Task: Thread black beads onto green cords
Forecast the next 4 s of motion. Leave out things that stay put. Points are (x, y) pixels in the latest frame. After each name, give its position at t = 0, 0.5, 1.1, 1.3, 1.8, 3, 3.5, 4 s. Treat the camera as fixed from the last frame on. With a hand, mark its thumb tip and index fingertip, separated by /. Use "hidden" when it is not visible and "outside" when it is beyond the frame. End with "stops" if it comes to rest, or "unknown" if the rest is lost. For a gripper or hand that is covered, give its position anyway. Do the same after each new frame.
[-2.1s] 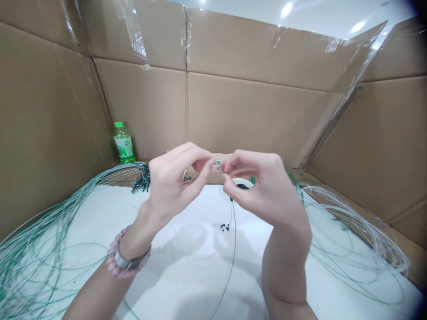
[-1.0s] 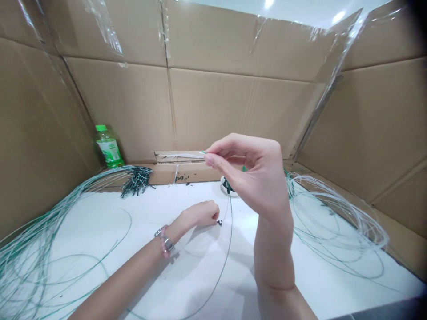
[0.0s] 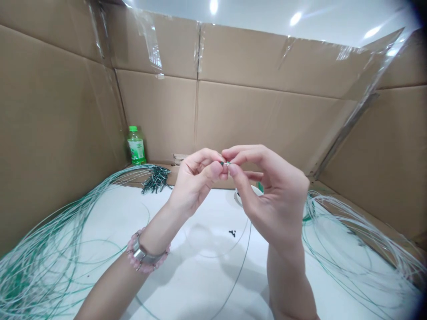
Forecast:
green cord strung with black beads: (249, 240) (251, 239) (248, 237) (246, 237) (245, 237) (239, 238) (223, 238) (222, 238)
left hand: (226, 164)/(221, 165) (227, 164)/(224, 165) (229, 168)/(226, 166) (229, 168)/(225, 169) (224, 165)/(229, 163) (220, 163)/(226, 163) (218, 158)/(222, 161) (223, 162)/(225, 165)
right hand: (231, 171)/(230, 171) (231, 174)/(229, 173) (233, 172)/(231, 176) (231, 170)/(231, 177) (229, 164)/(231, 172) (224, 168)/(225, 165) (235, 167)/(231, 173) (235, 169)/(229, 179)

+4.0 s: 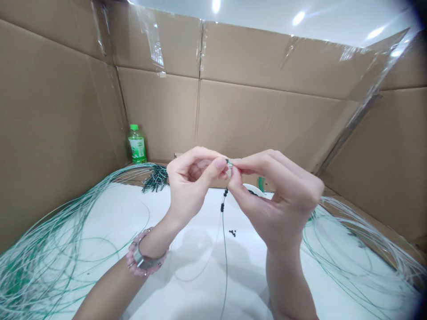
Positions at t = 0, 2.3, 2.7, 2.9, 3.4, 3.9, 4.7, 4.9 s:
green cord strung with black beads: (225, 238) (274, 245) (259, 243) (255, 240) (254, 241) (261, 242) (254, 242) (255, 242)
small black bead: hidden (233, 231) (229, 196) (225, 159) (231, 164) (233, 171) (230, 168) (231, 169)
left hand: (226, 161)/(228, 164) (236, 233)/(234, 231) (234, 178)/(231, 180) (227, 159)/(224, 161) (234, 165)/(232, 167) (234, 177)/(236, 173) (231, 174)/(233, 168) (230, 175)/(235, 169)
right hand: (238, 168)/(232, 179) (249, 159)/(250, 168) (245, 160)/(245, 165) (237, 162)/(238, 166) (236, 174)/(237, 175) (241, 180)/(240, 184) (236, 175)/(236, 177) (236, 176)/(235, 178)

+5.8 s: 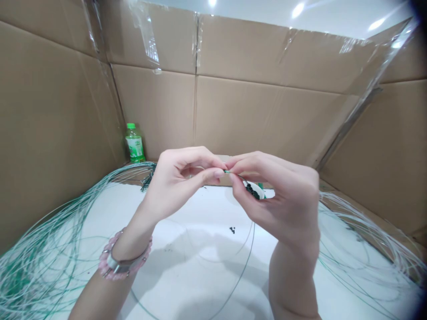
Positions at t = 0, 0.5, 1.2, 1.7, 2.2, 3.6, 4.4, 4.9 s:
green cord strung with black beads: (254, 240) (250, 237) (249, 237) (248, 236) (243, 239) (238, 239) stops
small black bead: (225, 172) (219, 163) (224, 166) (225, 169) (222, 161) (226, 163) (224, 161) hidden
left hand: (224, 172)/(228, 174) (221, 166)/(222, 164) (227, 169)/(227, 166) (224, 174)/(229, 169) (224, 161)/(225, 159) (226, 165)/(229, 165) (222, 162)/(224, 164) (224, 161)/(224, 164)
right hand: (237, 177)/(233, 184) (234, 177)/(233, 178) (232, 175)/(230, 175) (231, 177)/(227, 175) (234, 164)/(231, 166) (241, 166)/(235, 178) (228, 165)/(220, 168) (228, 173)/(225, 168)

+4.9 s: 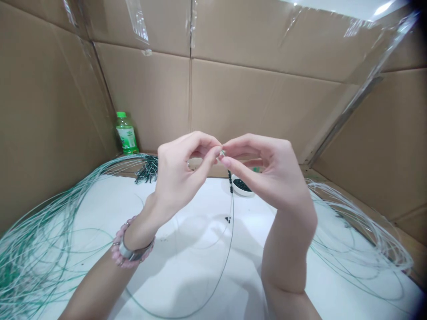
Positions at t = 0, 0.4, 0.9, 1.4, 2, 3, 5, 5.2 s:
green cord strung with black beads: (232, 231) (248, 233) (257, 235) (252, 229) (240, 228) (239, 231) (327, 213) (339, 216)
small black bead: hidden hidden (229, 219) (226, 208) (213, 151) (213, 157) hidden hidden
left hand: (220, 150)/(220, 153) (224, 190)/(223, 189) (232, 221)/(227, 221) (238, 192)/(232, 193) (218, 145)/(204, 147) (217, 158)/(204, 146) unknown
right hand: (224, 162)/(221, 157) (234, 153)/(235, 161) (231, 163)/(230, 174) (233, 152)/(235, 163) (224, 164)/(219, 163) (222, 172)/(218, 169) (343, 135)/(358, 131) (368, 134)/(389, 131)

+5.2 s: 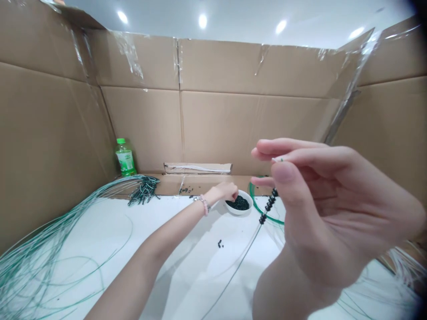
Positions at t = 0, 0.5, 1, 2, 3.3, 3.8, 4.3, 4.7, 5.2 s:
green cord strung with black beads: (251, 244) (261, 242) (235, 260) (186, 263) (192, 260) (184, 262) (183, 258) (188, 257) (196, 258)
small black bead: hidden hidden hidden (169, 179) (180, 183) (174, 179) (176, 175) (180, 176) (181, 175)
right hand: (283, 162)/(276, 163) (290, 159)/(284, 157) (235, 173)/(234, 169) (183, 190)/(167, 186) (186, 189)/(178, 191) (179, 181)/(172, 187) (185, 179)/(171, 181) (190, 182)/(176, 185) (192, 178)/(181, 188)

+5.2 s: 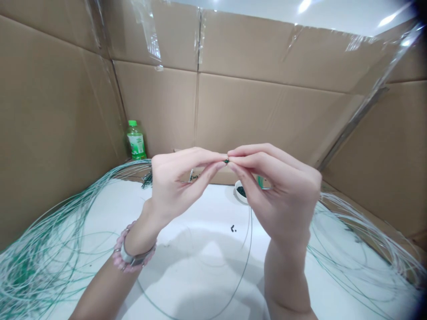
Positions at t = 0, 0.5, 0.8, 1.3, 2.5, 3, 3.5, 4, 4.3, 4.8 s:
green cord strung with black beads: (252, 238) (247, 237) (249, 235) (251, 240) (251, 241) (243, 237) stops
small black bead: (227, 161) (234, 175) hidden hidden hidden hidden hidden hidden hidden hidden
small black bead: hidden hidden hidden hidden (218, 153) (221, 161) (221, 161) (223, 160) stops
left hand: (220, 167)/(232, 162) (219, 161)/(221, 166) (229, 165)/(231, 166) (226, 221)/(229, 218) (217, 152)/(218, 156) (220, 159)/(222, 162) (221, 159)/(223, 162) (222, 159)/(224, 162) (225, 160)/(227, 162) (222, 156)/(228, 158)
right hand: (239, 164)/(231, 174) (235, 178)/(236, 180) (231, 166)/(229, 169) (240, 161)/(239, 168) (235, 163)/(233, 171) (229, 168)/(226, 173) (230, 168)/(227, 171) (232, 167)/(230, 173) (233, 167)/(231, 174) (234, 164)/(229, 169)

